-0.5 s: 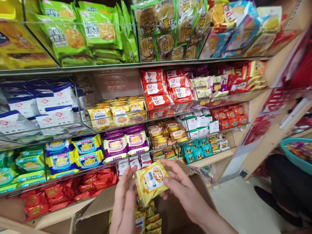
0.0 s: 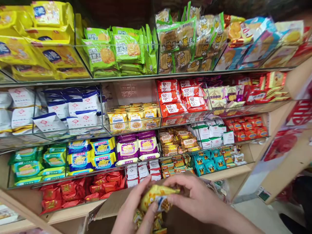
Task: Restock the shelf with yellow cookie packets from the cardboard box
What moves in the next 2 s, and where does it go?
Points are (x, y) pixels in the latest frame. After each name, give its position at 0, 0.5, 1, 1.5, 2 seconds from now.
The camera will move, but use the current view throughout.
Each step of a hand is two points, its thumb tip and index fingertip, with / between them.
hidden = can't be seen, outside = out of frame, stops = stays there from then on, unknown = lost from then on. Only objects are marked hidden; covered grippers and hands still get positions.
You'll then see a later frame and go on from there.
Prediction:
yellow cookie packet: (158, 197) (126, 108) (135, 115) (134, 116) (135, 119)
left hand: (153, 207)/(150, 180) (127, 109)/(125, 102) (133, 114)/(131, 115) (130, 114)/(134, 109) (131, 115)/(136, 112)
right hand: (170, 195)/(164, 191) (140, 113)/(137, 107) (152, 121)/(149, 119) (154, 117)/(150, 117) (150, 117)/(147, 118)

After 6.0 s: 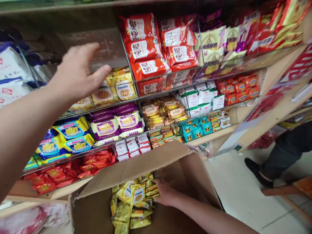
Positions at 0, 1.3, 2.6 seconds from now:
yellow cookie packet: hidden (143, 153) (95, 72)
right hand: (157, 202)/(153, 184) (154, 157)/(149, 141) (106, 68)/(110, 75)

